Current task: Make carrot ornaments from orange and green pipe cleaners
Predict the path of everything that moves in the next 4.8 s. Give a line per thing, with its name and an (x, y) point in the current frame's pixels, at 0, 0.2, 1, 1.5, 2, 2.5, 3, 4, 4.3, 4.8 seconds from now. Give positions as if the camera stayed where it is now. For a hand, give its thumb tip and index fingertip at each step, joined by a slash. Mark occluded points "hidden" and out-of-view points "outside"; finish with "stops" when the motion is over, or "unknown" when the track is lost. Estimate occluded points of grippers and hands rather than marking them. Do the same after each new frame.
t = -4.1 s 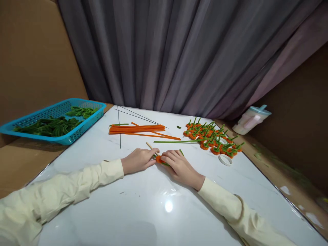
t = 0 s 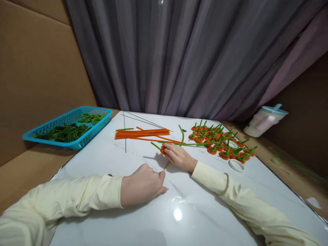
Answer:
orange pipe cleaner coil with green stem: (163, 150) (163, 147) (164, 144) (161, 142) (162, 144) (162, 144) (155, 148) (161, 149) stops
left hand: (165, 189)/(158, 179) (156, 169)/(158, 164) (164, 141)/(162, 146) (160, 141)/(161, 144) (163, 144)/(163, 148) (163, 145)/(162, 148) (156, 146)/(153, 150) (163, 148)/(163, 145) stops
right hand: (165, 153)/(162, 152) (166, 152)/(163, 149) (164, 151)/(166, 140) (164, 150)/(165, 141) (164, 151)/(166, 152) (164, 152)/(165, 153) (174, 141)/(173, 135) (168, 150)/(164, 149) (167, 152)/(165, 150) (166, 151)/(166, 151)

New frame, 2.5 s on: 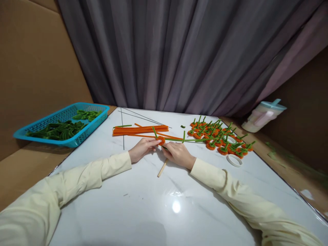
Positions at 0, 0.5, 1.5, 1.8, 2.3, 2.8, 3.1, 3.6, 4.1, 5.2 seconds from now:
orange pipe cleaner coil with green stem: (161, 141) (153, 144) (160, 146) (160, 145) (160, 146) (160, 148) (160, 147) (160, 147) (160, 147) (159, 150)
left hand: (162, 141)/(161, 145) (154, 142)/(152, 147) (162, 145)/(162, 142) (163, 147)/(161, 143) (162, 146)/(161, 143) (163, 146)/(163, 144) (162, 145)/(162, 143) (162, 144)/(162, 143) (163, 145)/(162, 143) (164, 146)/(161, 147)
right hand: (163, 148)/(164, 150) (173, 137)/(172, 131) (167, 147)/(163, 145) (166, 148)/(164, 146) (165, 147)/(165, 148) (163, 147)/(165, 150) (169, 148)/(164, 147) (168, 147)/(165, 148) (167, 145)/(166, 148) (163, 149)/(166, 148)

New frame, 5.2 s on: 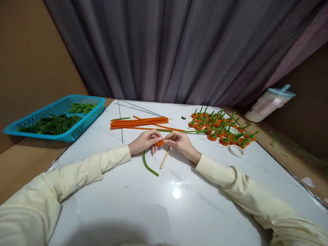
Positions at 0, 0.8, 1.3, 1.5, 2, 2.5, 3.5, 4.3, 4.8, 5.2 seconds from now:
orange pipe cleaner coil with green stem: (159, 143) (160, 143) (159, 143) (159, 143) (161, 142) (161, 142) (157, 145) (161, 142) (168, 144) (167, 147)
left hand: (164, 138)/(161, 139) (163, 139)/(161, 140) (164, 138)/(161, 139) (164, 138)/(161, 139) (164, 138)/(164, 139) (163, 141)/(164, 140) (158, 143)/(160, 143) (163, 141)/(162, 139) (165, 140)/(167, 136) (163, 141)/(166, 140)

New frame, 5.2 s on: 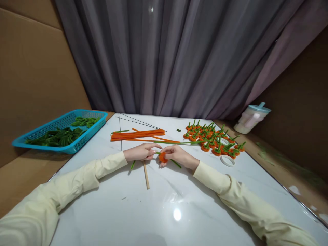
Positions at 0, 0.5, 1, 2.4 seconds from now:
left hand: (160, 152)/(162, 151) (157, 152)/(161, 147) (155, 151)/(160, 145) (148, 156)/(153, 159)

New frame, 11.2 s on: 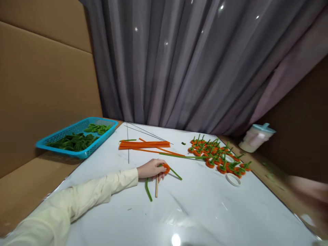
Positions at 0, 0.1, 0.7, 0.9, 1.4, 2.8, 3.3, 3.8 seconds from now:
orange pipe cleaner coil with green stem: (166, 169) (165, 169) (166, 169) (166, 169) (167, 171) (174, 167) (170, 171) (170, 173)
short wooden stick: (157, 186) (157, 186) (157, 186) (157, 186) (157, 186) (157, 186) (157, 186) (162, 181)
left hand: (167, 169)/(166, 172) (168, 170)/(166, 172) (169, 169)/(167, 172) (169, 169)/(167, 172) (170, 170)/(169, 170) (175, 169)/(174, 176) (172, 173)/(173, 176) (172, 177)/(172, 179)

